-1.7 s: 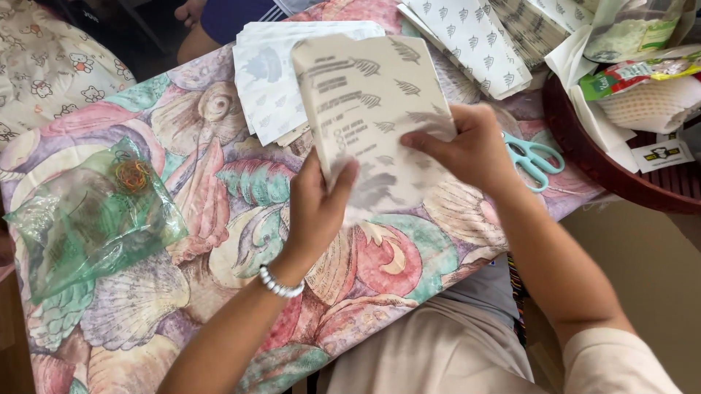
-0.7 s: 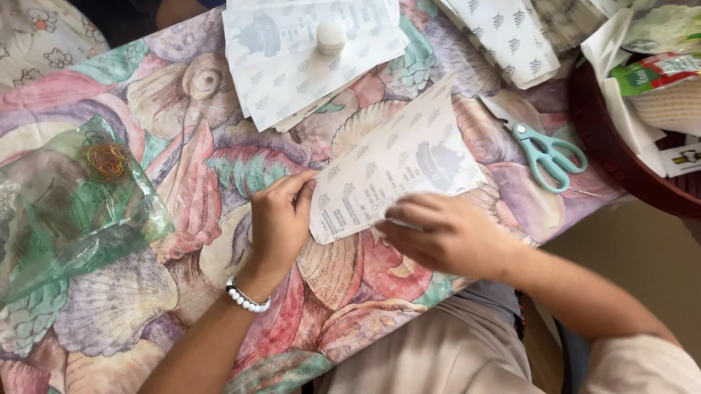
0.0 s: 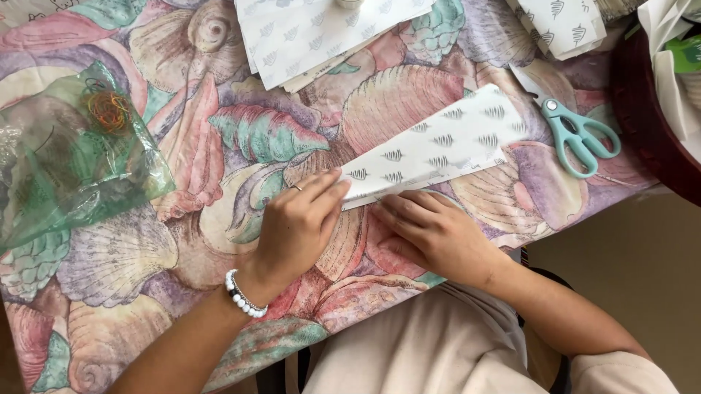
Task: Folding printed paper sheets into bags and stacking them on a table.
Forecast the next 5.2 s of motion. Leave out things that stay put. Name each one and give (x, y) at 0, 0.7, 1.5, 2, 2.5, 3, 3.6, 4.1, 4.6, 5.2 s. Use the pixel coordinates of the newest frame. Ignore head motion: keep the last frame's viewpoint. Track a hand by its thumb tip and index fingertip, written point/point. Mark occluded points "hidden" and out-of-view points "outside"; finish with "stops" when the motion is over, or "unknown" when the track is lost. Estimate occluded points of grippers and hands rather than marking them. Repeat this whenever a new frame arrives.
white printed paper sheet: (429, 148) (419, 152) (416, 155) (412, 156) (413, 152) (413, 154) (415, 153) (414, 152) (417, 154) (422, 154)
left hand: (339, 200)/(349, 186) (342, 209)/(347, 205) (342, 209)/(343, 207) (347, 216)/(361, 207) (354, 216)/(364, 210) (351, 210)/(361, 206) (350, 207)/(363, 208) (345, 205)/(354, 199) (341, 207)/(351, 201) (340, 207)/(350, 203)
right hand: (380, 241)/(374, 211) (379, 205)/(373, 203) (413, 190)/(406, 192) (448, 175)/(443, 177) (407, 188)/(401, 193) (458, 172)/(449, 177) (432, 185)/(428, 189) (444, 180)/(439, 181) (466, 173)/(463, 171) (461, 186)/(467, 176)

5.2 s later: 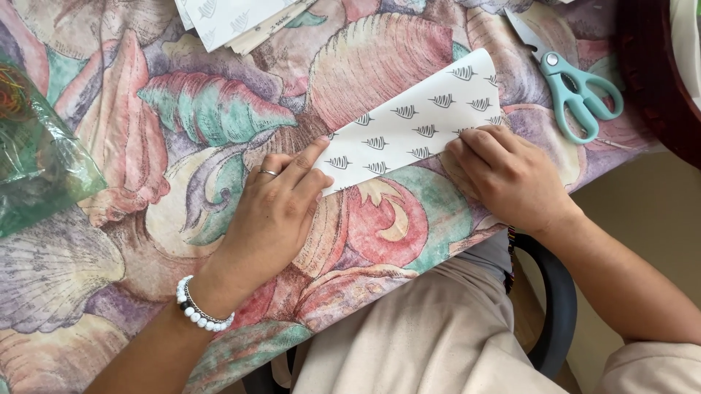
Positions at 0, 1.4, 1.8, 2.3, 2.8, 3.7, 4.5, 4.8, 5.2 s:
left hand: (314, 193)/(325, 187) (302, 209)/(354, 175) (311, 211)/(351, 178) (303, 207)/(355, 176) (318, 199)/(360, 181) (315, 197)/(362, 169) (313, 204)/(374, 170) (313, 200)/(364, 164) (317, 192)/(346, 163)
right hand: (451, 160)/(457, 147) (425, 164)/(417, 125) (351, 164)/(335, 133) (457, 68)/(455, 63) (433, 164)/(423, 154) (434, 150)/(421, 109) (434, 117)/(445, 111) (428, 163)/(405, 164) (474, 152)/(460, 160)

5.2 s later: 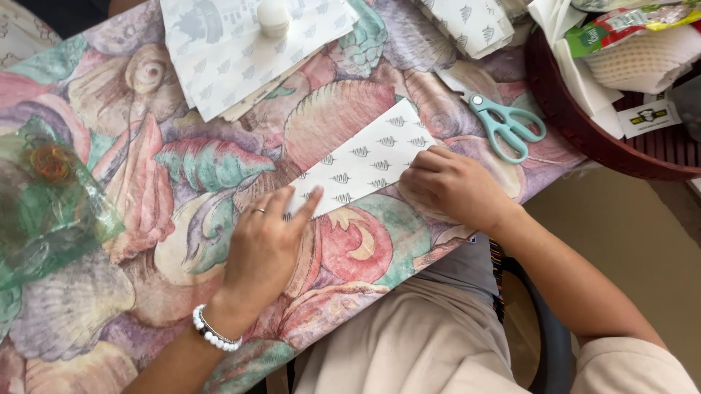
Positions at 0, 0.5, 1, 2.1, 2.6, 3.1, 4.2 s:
white printed paper sheet: (361, 163) (353, 165) (358, 164) (359, 168) (348, 170) (373, 151) outside
left hand: (297, 222)/(320, 196) (275, 232)/(305, 206) (271, 236)/(305, 210) (274, 243)/(329, 209) (267, 255)/(319, 206) (350, 177)/(342, 143) (256, 118)/(245, 100)
right hand: (423, 177)/(414, 185) (403, 184)/(409, 182) (323, 203)/(319, 177) (432, 155)/(416, 155) (379, 164)/(361, 128) (452, 147)/(434, 144) outside

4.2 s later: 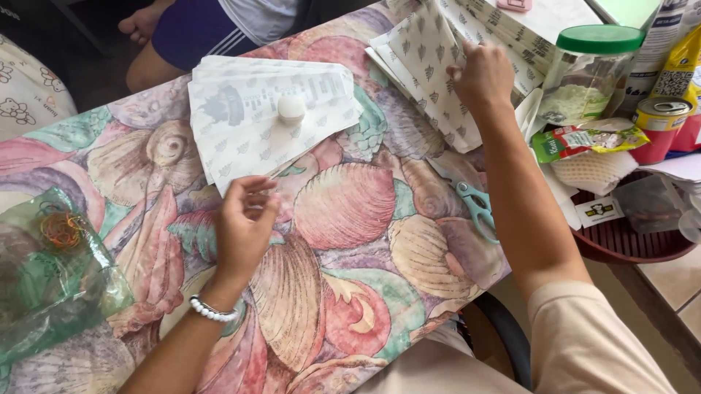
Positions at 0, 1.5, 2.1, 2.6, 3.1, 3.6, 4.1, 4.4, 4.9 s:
white printed paper sheet: (440, 74) (446, 98) stops
thin bunch of white printed paper sheets: (271, 115) (272, 115) (273, 102) (270, 100) (260, 149) (222, 152) (274, 195) (269, 192) (290, 175)
left hand: (278, 200)/(269, 184) (233, 177)/(230, 173) (241, 159)/(233, 159) (145, 145)/(170, 137) (205, 149)/(215, 152) (128, 189)/(137, 162) (200, 211)/(190, 186) (211, 220)/(209, 202) (236, 225)/(218, 196)
right hand: (449, 68)/(460, 45) (272, 136)/(282, 140) (261, 151)/(258, 149) (267, 131)/(265, 128) (282, 143)/(276, 126) (318, 93)/(285, 43) (348, 214)/(355, 143) (347, 201)/(357, 170) (364, 180)/(397, 123)

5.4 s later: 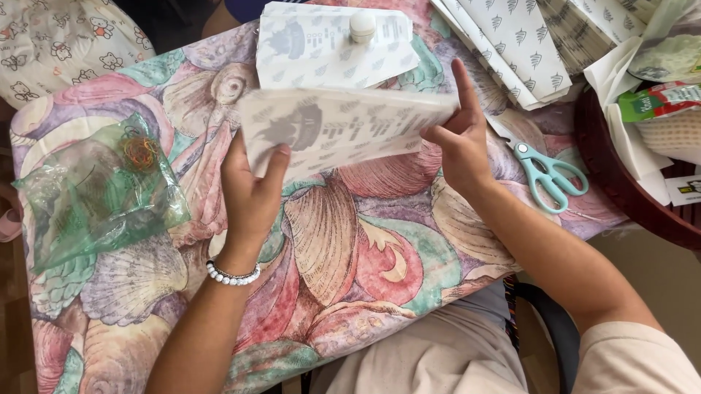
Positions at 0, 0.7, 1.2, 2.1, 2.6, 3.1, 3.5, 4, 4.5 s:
thin bunch of white printed paper sheets: (345, 128) (342, 130) (336, 134) (332, 121) (334, 126) (333, 122) (334, 117) (322, 124) (325, 127)
left hand: (285, 146)/(275, 122) (268, 142)/(262, 143) (258, 134)/(261, 136) (269, 140)/(264, 122) (274, 147)/(260, 126) (286, 156)/(278, 135) (286, 155)/(280, 134) (285, 158)/(280, 142) (287, 159)/(281, 141)
right hand: (423, 139)/(457, 60) (414, 136)/(452, 68) (408, 133)/(435, 75) (398, 134)/(411, 100) (412, 132)/(420, 105) (400, 143)/(415, 91) (407, 144)/(424, 87) (346, 83)/(348, 62) (342, 81)/(341, 78)

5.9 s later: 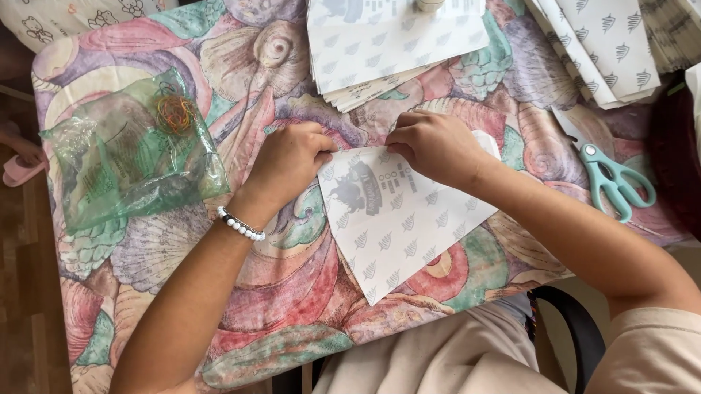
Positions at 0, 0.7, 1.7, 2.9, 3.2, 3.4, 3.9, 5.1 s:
thin bunch of white printed paper sheets: (396, 208) (398, 209) (400, 214) (399, 215) (399, 210) (402, 213) (416, 213) (419, 214)
left hand: (328, 156)/(334, 156) (328, 155)/(330, 156) (329, 165)/(334, 166) (334, 167)/(335, 173) (309, 176)/(318, 170) (275, 160)/(292, 150) (348, 187)/(363, 156) (356, 186)/(374, 155)
right hand: (390, 148)/(393, 148) (394, 147)/(396, 150) (401, 160)/(386, 157) (398, 161)/(368, 159) (403, 161)/(372, 159) (404, 161)/(373, 162) (441, 136)/(417, 150) (467, 148)/(453, 152)

